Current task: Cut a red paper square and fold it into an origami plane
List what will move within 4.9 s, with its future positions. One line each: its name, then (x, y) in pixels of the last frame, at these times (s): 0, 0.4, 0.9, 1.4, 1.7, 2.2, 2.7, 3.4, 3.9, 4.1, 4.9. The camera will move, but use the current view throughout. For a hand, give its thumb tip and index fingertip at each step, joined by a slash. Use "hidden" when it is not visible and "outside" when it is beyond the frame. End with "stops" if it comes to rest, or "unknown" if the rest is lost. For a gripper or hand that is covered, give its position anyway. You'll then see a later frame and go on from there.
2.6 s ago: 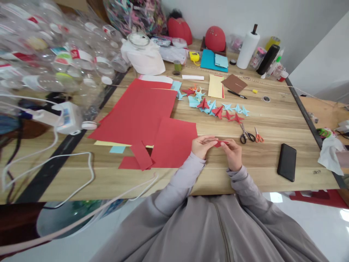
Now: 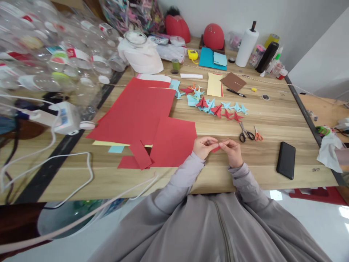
small folded red paper: (217, 148) (218, 145) (222, 140) (219, 144) (219, 144) (219, 145) (217, 148) (217, 140) stops
left hand: (221, 144)/(217, 142) (216, 139)/(214, 138) (221, 144)/(222, 142) (219, 141)/(218, 142) (219, 143)/(218, 141) (220, 145)/(217, 144) (220, 146)/(217, 141) (211, 135)/(210, 133) (216, 139)/(214, 133) stops
right hand: (219, 144)/(221, 147) (224, 140)/(223, 144) (226, 139)/(225, 140) (220, 144)/(221, 143) (220, 144)/(220, 143) (220, 145)/(220, 145) (220, 147)/(221, 147) (224, 142)/(223, 142) (219, 145)/(218, 141) (217, 147)/(217, 143) (221, 145)/(220, 142)

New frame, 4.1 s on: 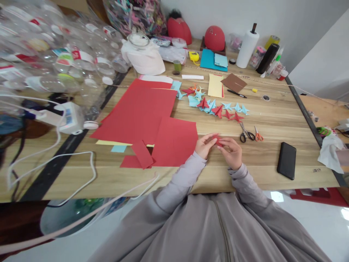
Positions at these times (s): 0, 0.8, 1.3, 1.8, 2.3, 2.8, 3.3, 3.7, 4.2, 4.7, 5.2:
small folded red paper: (217, 138) (217, 139) (217, 139) (216, 140) (216, 140) (215, 142) (219, 142) (223, 142) stops
left hand: (217, 139)/(216, 134) (215, 139)/(216, 132) (216, 142)/(218, 133) (216, 143)/(217, 134) (216, 144)/(217, 134) (217, 142)/(217, 136) (220, 140)/(220, 133) (219, 143)/(221, 136) (221, 146)/(222, 136) stops
right hand: (218, 147)/(217, 143) (222, 145)/(220, 142) (222, 145)/(221, 141) (221, 145)/(221, 142) (221, 146)/(220, 143) (220, 146)/(220, 139) (222, 143)/(224, 142) (226, 141)/(229, 141) stops

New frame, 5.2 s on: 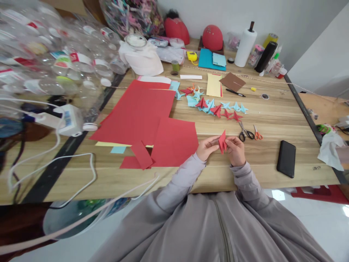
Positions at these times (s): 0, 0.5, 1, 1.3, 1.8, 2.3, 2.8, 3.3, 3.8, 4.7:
small folded red paper: (222, 141) (220, 142) (219, 142) (220, 142) (219, 143) (216, 148) (216, 148) (221, 143) (220, 143) (215, 144)
left hand: (220, 147)/(221, 136) (218, 143)/(219, 139) (218, 143)/(217, 144) (218, 140)/(216, 133) (221, 144)/(217, 140) (222, 142)/(217, 144) (217, 139)/(217, 144) (221, 143)/(218, 141) (221, 143)/(217, 141) (217, 140)/(215, 141)
right hand: (226, 140)/(228, 140) (224, 140)/(224, 141) (222, 142)/(224, 142) (222, 141)/(226, 142) (220, 143)/(220, 144) (214, 147)/(218, 149) (213, 148)/(217, 152) (219, 142)/(221, 146) (222, 140)/(223, 150) (215, 147)/(218, 148)

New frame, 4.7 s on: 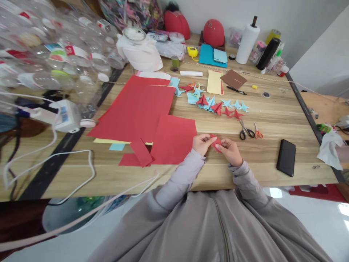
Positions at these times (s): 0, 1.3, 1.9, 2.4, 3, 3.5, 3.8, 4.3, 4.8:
small folded red paper: (215, 142) (210, 138) (209, 139) (215, 135) (215, 137) (214, 139) (214, 139) (217, 141) (217, 142)
left hand: (218, 138)/(216, 139) (218, 139)/(214, 138) (203, 129)/(206, 133) (216, 136)/(214, 129) (215, 137)/(214, 131) (216, 138)/(214, 134) (217, 139)/(214, 134) (220, 141)/(216, 137) (221, 143)/(216, 137)
right hand: (215, 146)/(218, 147) (216, 143)/(220, 150) (214, 145)/(219, 151) (219, 140)/(221, 148) (220, 142)/(216, 140) (221, 143)/(215, 140) (219, 144)/(216, 142) (222, 140)/(224, 142) (222, 138)/(225, 140)

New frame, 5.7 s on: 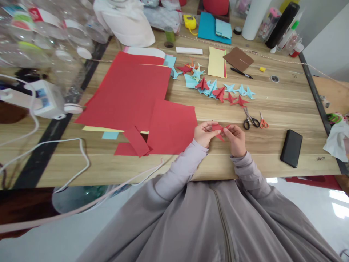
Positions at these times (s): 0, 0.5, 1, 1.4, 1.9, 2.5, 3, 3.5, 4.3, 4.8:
small folded red paper: (218, 131) (219, 131) (220, 130) (220, 130) (219, 130) (219, 130) (218, 130) (217, 131) (221, 128) (228, 134)
left hand: (222, 132)/(217, 124) (222, 131)/(217, 124) (220, 130)/(218, 123) (222, 131)/(217, 124) (222, 132)/(217, 124) (220, 130)/(214, 123) (222, 132)/(212, 121) (223, 134)/(214, 122) (219, 127)/(216, 125) (223, 132)/(225, 128)

